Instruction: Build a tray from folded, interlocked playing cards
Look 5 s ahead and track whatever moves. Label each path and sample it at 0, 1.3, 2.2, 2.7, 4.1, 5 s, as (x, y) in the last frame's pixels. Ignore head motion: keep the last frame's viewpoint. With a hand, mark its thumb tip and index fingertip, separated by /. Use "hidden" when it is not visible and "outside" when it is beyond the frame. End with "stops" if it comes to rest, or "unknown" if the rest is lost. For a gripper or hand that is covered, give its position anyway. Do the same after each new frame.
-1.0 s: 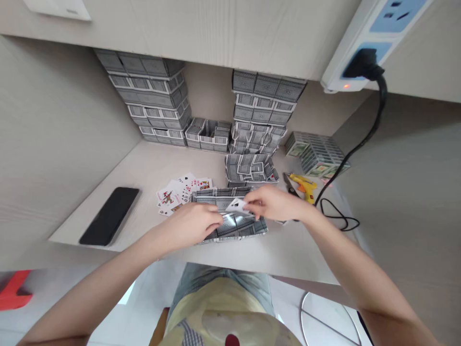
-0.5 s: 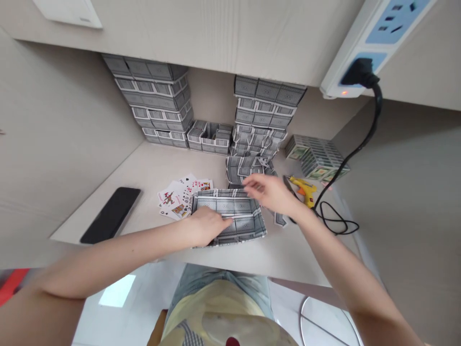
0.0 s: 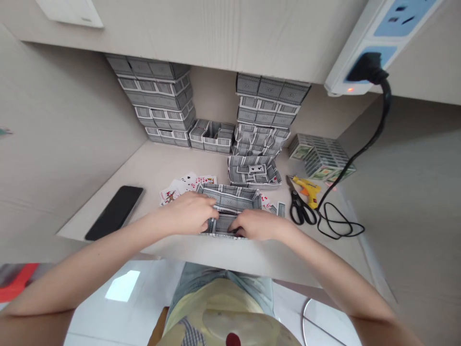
long gray playing-card tray: (229, 211) (227, 206) (160, 151) (165, 159) stops
gray playing-card tray with loose folded pieces: (254, 172) (254, 172) (254, 172) (254, 172) (248, 181) (244, 186)
left hand: (206, 220)/(211, 222) (198, 208)/(200, 206) (146, 179)/(153, 173) (174, 195)/(166, 190) (226, 184)/(235, 176) (253, 162)/(251, 169)
right hand: (241, 234)/(231, 237) (253, 191)/(248, 190) (261, 190)/(259, 187) (259, 193)/(258, 192) unknown

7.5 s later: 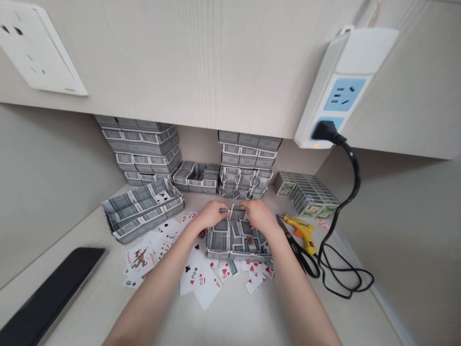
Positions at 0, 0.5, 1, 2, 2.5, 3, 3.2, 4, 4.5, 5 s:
folded gray-backed playing card: hidden hidden hidden hidden hidden hidden (236, 218) (247, 207) (243, 212) (241, 210)
left hand: (230, 215)/(231, 213) (232, 211)/(237, 206) (233, 209)/(236, 210) (236, 219)/(238, 214) (233, 216)/(236, 213) (230, 215)/(233, 212) (228, 215)/(232, 214) (238, 211)/(241, 212) stops
right hand: (246, 210)/(242, 212) (248, 212)/(235, 207) (247, 214)/(235, 209) (253, 211)/(242, 210) (247, 207)/(248, 208) (234, 230)/(237, 221) (238, 222)/(238, 220) (254, 208)/(247, 211) (248, 210)/(244, 211) (246, 208)/(244, 209)

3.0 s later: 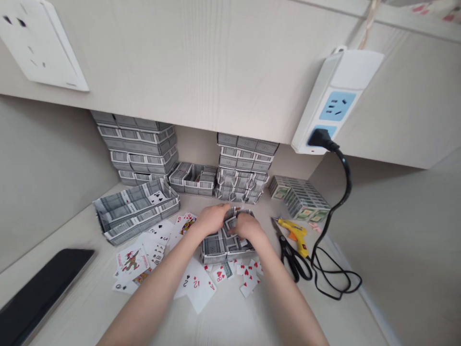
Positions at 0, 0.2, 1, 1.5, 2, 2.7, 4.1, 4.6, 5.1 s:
folded gray-backed playing card: hidden (233, 220) (243, 209) (239, 215) (238, 213) (238, 212) stops
left hand: (226, 217)/(230, 214) (225, 217)/(229, 216) (235, 214)/(238, 214) (234, 215)/(236, 215) stops
right hand: (230, 232)/(234, 224) (235, 224)/(235, 223) (250, 211)/(244, 214) (245, 212)/(240, 214) (243, 211)/(241, 212) (243, 211)/(241, 213) (248, 210)/(241, 210) (249, 208)/(242, 206) (248, 207)/(241, 205)

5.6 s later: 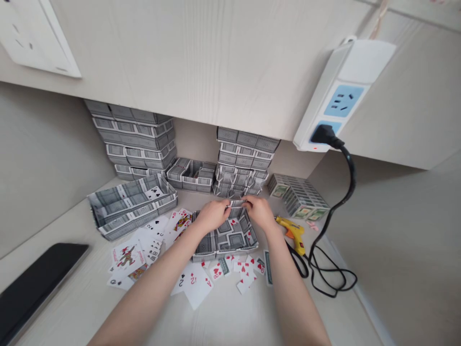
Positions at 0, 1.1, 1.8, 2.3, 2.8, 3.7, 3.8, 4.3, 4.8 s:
right hand: (246, 204)/(239, 202) (246, 207)/(240, 205) (245, 207)/(236, 208) (244, 207)/(236, 208) (242, 208)/(235, 209) (241, 209)/(237, 211) (240, 209)/(236, 211) (240, 208)/(238, 211) (249, 207)/(242, 206)

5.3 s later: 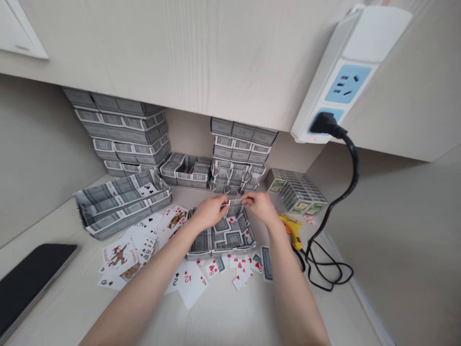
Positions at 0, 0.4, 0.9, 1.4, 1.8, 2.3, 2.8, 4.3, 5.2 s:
gray playing-card tray with loose folded pieces: (221, 234) (221, 234) (222, 234) (222, 233) (222, 234) (221, 235) (222, 241) (226, 241) (232, 243)
folded gray-backed playing card: (235, 205) (234, 204) (235, 204) (235, 207) (234, 208) (232, 207) (233, 214) hidden hidden
left hand: (228, 207)/(227, 205) (229, 209)/(228, 205) (231, 205)/(238, 197) (232, 203)/(235, 203) (230, 205)/(234, 206) (227, 209)/(224, 208) (227, 216)/(224, 214) (218, 203)/(225, 196) (217, 202)/(222, 201)
right hand: (248, 201)/(240, 200) (247, 201)/(239, 200) (242, 203)/(237, 200) (242, 201)/(235, 202) (241, 204)/(234, 205) (240, 205)/(234, 206) (236, 209)/(230, 210) (234, 217)/(229, 211) (239, 191)/(236, 191)

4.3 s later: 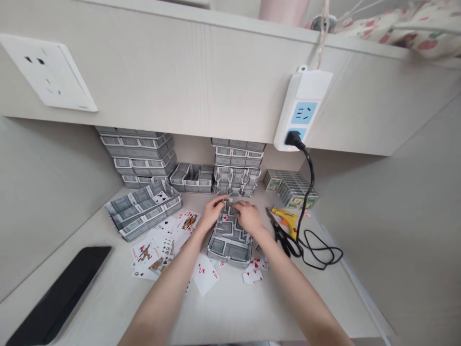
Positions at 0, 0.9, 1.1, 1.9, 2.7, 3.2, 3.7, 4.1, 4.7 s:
gray playing-card tray with loose folded pieces: (232, 235) (237, 236) (237, 237) (238, 237) (240, 241) stops
folded gray-backed playing card: hidden (237, 195) (240, 194) (233, 201) stops
right hand: (237, 215)/(233, 210) (240, 192)/(237, 192) (242, 194)/(240, 192) (236, 202)/(231, 202) (235, 204)/(235, 204) (234, 203)/(234, 204) (237, 205)/(234, 203) (238, 206)/(235, 204) (233, 204)/(231, 205)

